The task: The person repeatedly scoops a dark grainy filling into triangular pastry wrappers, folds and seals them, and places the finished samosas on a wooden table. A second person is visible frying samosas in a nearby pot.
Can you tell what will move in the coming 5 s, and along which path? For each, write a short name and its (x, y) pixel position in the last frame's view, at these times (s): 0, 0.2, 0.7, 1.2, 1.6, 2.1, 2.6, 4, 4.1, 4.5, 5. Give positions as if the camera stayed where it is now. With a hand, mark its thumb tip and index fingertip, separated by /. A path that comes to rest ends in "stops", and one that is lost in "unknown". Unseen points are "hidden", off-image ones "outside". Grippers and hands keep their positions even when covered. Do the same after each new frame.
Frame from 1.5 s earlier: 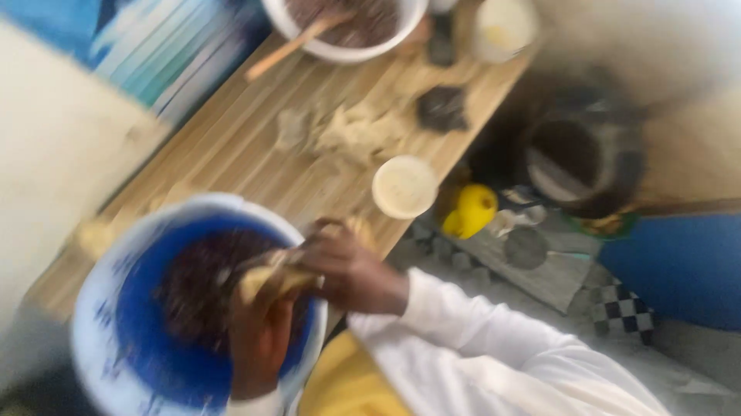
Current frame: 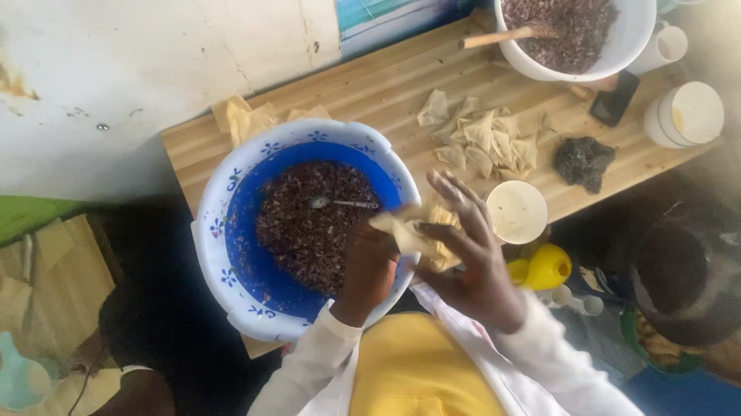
folded triangular samosa: (402, 231) (410, 213) hidden hidden hidden hidden hidden hidden hidden hidden hidden
pale pastry wrapper pocket: hidden hidden hidden hidden (419, 206) (421, 211) (429, 213) (354, 310) (362, 291) (319, 260) (272, 293)
left hand: (406, 240)/(412, 216) (404, 210)/(401, 190) (495, 110)/(501, 94) (441, 138)/(441, 118) (329, 258)/(328, 245) (329, 272)/(329, 260) (382, 276)/(387, 264) (402, 257)/(379, 203) (394, 268)/(371, 211) (342, 294)/(308, 236) (297, 314)/(256, 260)
right hand: (415, 271)/(423, 234) (424, 252)/(446, 215) (489, 188)/(497, 170) (369, 228)/(365, 203) (432, 236)/(421, 222) (424, 255)/(421, 227) (445, 201)/(448, 188) (367, 281)/(353, 261) (378, 273)/(359, 239) (347, 174)/(345, 167) (380, 198)/(368, 195)

